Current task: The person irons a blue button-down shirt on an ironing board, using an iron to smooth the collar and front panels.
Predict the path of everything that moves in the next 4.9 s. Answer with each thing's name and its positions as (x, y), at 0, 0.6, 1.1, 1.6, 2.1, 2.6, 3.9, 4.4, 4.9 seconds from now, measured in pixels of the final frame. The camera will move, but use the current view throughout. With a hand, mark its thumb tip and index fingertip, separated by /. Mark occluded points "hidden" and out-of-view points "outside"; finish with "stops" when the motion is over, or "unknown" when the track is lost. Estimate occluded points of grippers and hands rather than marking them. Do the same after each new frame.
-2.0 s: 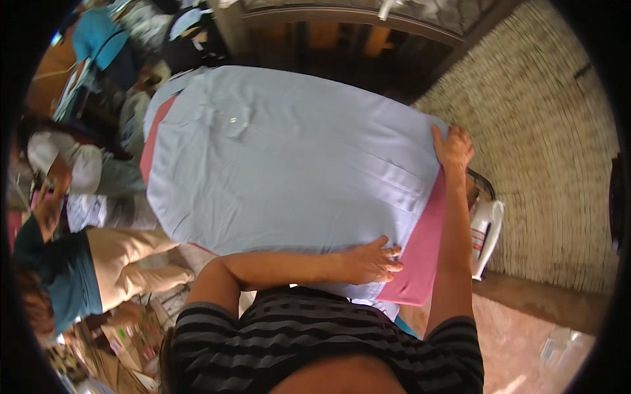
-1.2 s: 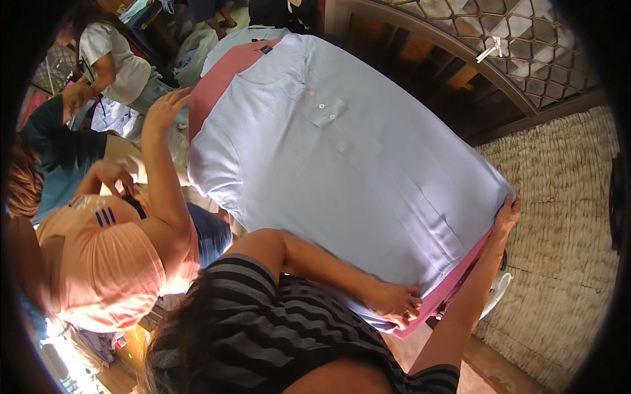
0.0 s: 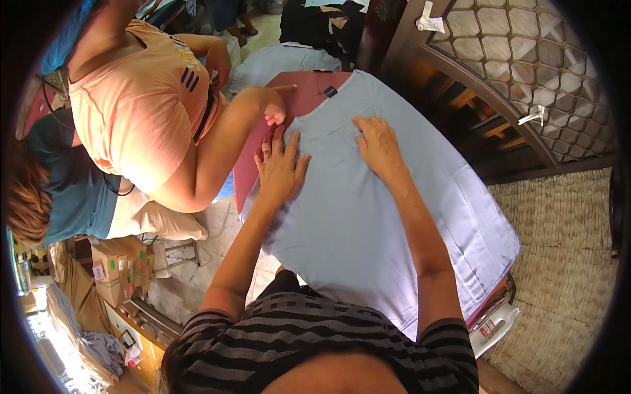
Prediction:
light blue buttoned shirt: (365, 207) (369, 195) (363, 185) (362, 163) (384, 205) (394, 218) stops
white steam iron: (493, 328) (493, 328) (493, 328) (493, 328) (493, 328) (493, 328) (485, 322) (485, 321) (474, 340)
left hand: (306, 158)/(295, 135) (304, 135)/(294, 122) (296, 127)/(289, 121) (298, 125)/(291, 122) (294, 122)/(287, 118) (338, 169)/(345, 140) (446, 306)/(462, 301) (454, 302)/(473, 292) (442, 292)/(463, 271)
right hand: (360, 135)/(357, 124) (365, 78)/(367, 71) (363, 77)/(361, 71) (363, 184)/(360, 173) (398, 245)/(404, 235) (393, 292)/(402, 285) (496, 319)/(498, 315) (503, 313)/(497, 315) (491, 333)/(489, 331)

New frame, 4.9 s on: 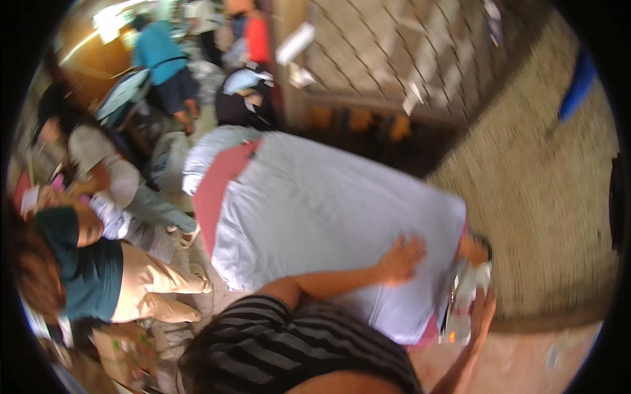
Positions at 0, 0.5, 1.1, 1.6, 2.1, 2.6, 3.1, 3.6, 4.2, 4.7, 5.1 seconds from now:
light blue buttoned shirt: (335, 227) (335, 227) (335, 227) (335, 227) (326, 236) (313, 231) (314, 228) (310, 230) (322, 232) (309, 229) (306, 232)
white steam iron: (465, 300) (440, 305) (448, 284) (418, 262) (360, 238) (315, 209) (309, 210) (312, 220) (317, 243) (297, 202) (297, 197)
left hand: (413, 279)/(423, 253) (402, 264)/(408, 238) (401, 266)/(408, 240) (329, 242)/(330, 228) (273, 182)/(262, 181) (272, 175)/(265, 179) (275, 175)/(267, 178) (274, 174)/(270, 173) (304, 212)/(309, 209) (301, 204)/(304, 200) (299, 196)/(303, 190)
right hand: (480, 287)/(479, 288) (453, 297)/(453, 306) (459, 275)/(461, 276) (430, 254)/(436, 258) (373, 235)/(386, 237) (334, 222)/(349, 224) (329, 224)/(345, 226) (332, 234)/(346, 233) (339, 251)/(350, 256) (323, 206)/(335, 214) (323, 209)/(334, 213)

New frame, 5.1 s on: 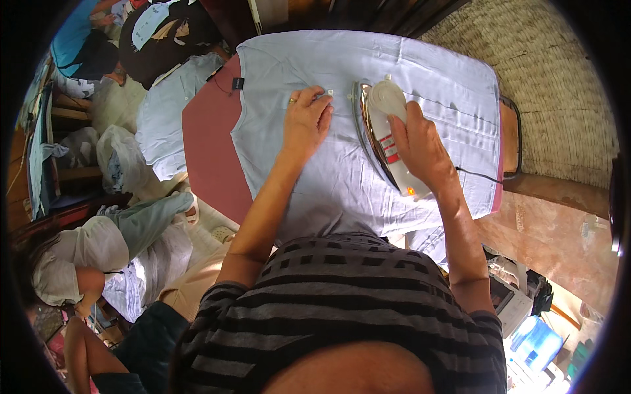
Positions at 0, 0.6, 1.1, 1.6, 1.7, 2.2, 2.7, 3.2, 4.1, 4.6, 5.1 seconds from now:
light blue buttoned shirt: (347, 143) (351, 135) (357, 138) (363, 135) (363, 136) (351, 141) (348, 138) (340, 140) (334, 138) (358, 129) (359, 130)
white steam iron: (386, 133) (400, 147) (411, 141) (437, 149) (436, 147) (405, 138) (401, 138) (378, 131) (368, 128) (427, 130) (419, 97)
left hand: (329, 109)/(332, 99) (326, 115)/(338, 100) (334, 120)/(346, 111) (348, 122)/(354, 117) (348, 125)/(354, 118) (343, 122)/(343, 114) (287, 92)/(273, 99) (282, 89)/(270, 97) (285, 90)/(272, 95) (288, 70)/(275, 73) (275, 74)/(275, 74)
right hand: (392, 122)/(406, 122) (413, 153)/(419, 143) (420, 142)/(428, 131) (447, 146)/(449, 136) (446, 142)/(449, 134) (412, 129)/(422, 128) (408, 133)/(417, 129) (387, 129)/(395, 123) (373, 122)/(385, 121) (437, 131)/(443, 118) (427, 100)/(433, 83)

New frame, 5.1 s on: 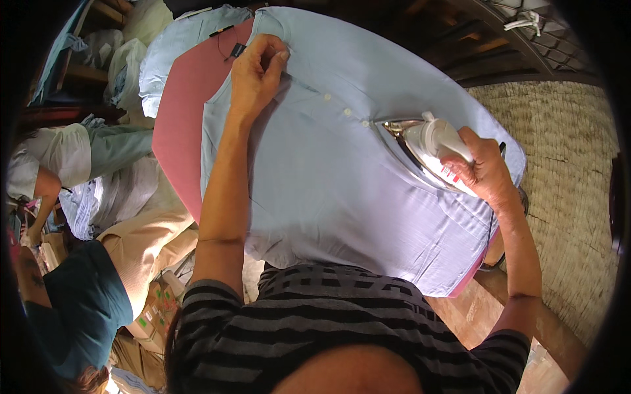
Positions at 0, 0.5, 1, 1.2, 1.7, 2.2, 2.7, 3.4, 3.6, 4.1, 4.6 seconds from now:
light blue buttoned shirt: (355, 153) (348, 150) (340, 152) (342, 152) (349, 153) (350, 145) (338, 138) (342, 141) (337, 139) stops
white steam iron: (432, 153) (410, 111) (366, 76) (377, 84) (393, 82) (370, 74) (366, 64) (374, 75) (364, 73) (392, 89) (371, 84)
left hand: (286, 57)/(287, 56) (281, 65)/(296, 60) (281, 58)/(292, 49) (284, 56)/(290, 45) (291, 55)/(297, 52) (288, 51)/(289, 45) (284, 57)/(286, 49) (290, 56)/(291, 49) (289, 57)/(292, 51) (298, 65)/(308, 57) (299, 65)/(300, 58)
right hand: (439, 162)/(456, 146) (418, 119)/(433, 101) (365, 71)/(379, 55) (382, 83)/(398, 67) (391, 69)/(408, 66) (382, 66)/(394, 61) (368, 59)/(387, 53) (385, 71)/(403, 62) (370, 69)/(390, 60) (406, 92)/(419, 80) (389, 90)/(405, 73)

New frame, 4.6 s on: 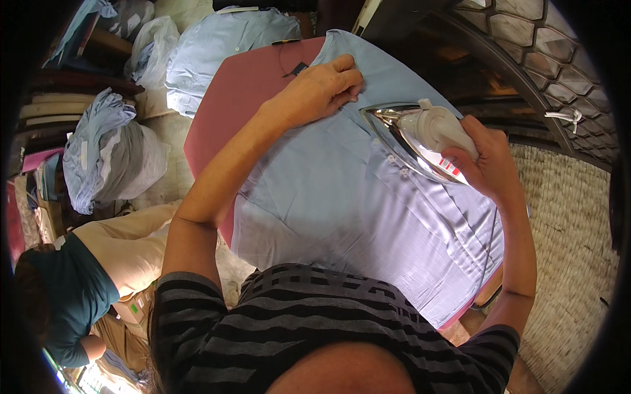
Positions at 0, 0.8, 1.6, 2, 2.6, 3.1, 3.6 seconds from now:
light blue buttoned shirt: (375, 182) (370, 184) (382, 194) (390, 197) (396, 167) (387, 173) (386, 171)
white steam iron: (422, 141) (415, 133) (420, 141) (424, 146) (414, 113) (420, 102) (414, 98)
left hand: (353, 96)/(356, 91) (334, 96)/(341, 87) (354, 103)/(340, 97) (350, 105)/(347, 98) (339, 87)/(346, 79) (335, 75)/(345, 63) (334, 74)/(346, 62)
right hand: (438, 152)/(453, 137) (421, 130)/(437, 120) (429, 137)/(442, 129) (434, 140)/(449, 135) (417, 103)/(430, 97) (428, 92)/(443, 88) (419, 88)/(434, 88)

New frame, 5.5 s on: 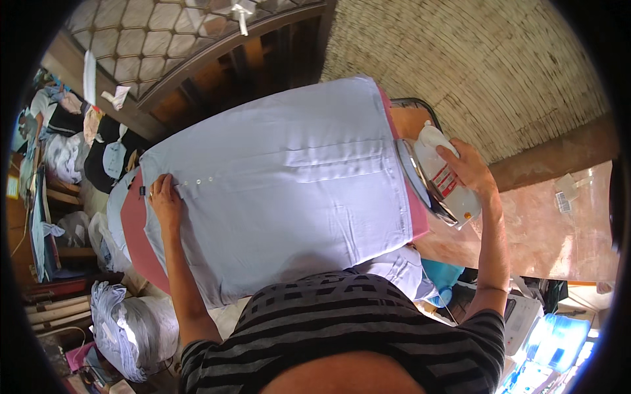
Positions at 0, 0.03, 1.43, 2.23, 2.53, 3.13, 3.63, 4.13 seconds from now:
light blue buttoned shirt: (286, 187) (284, 187) (270, 195) (232, 205) (221, 212) (209, 213) (225, 215) (259, 211)
white steam iron: (439, 177) (443, 178) (437, 153) stops
left hand: (169, 187)/(168, 174) (171, 186)/(170, 173) (190, 189)/(173, 173) (164, 223)/(153, 220) (163, 221)/(156, 224) (166, 229)/(152, 224) (191, 258)/(175, 246) (244, 245)/(226, 225)
right hand: (436, 146)/(442, 150) (442, 147)/(448, 154) (403, 138)/(408, 138) (226, 166)/(224, 159) (188, 184)/(186, 178) (157, 161)/(152, 152) (217, 249)/(210, 244) (371, 191)/(377, 172)

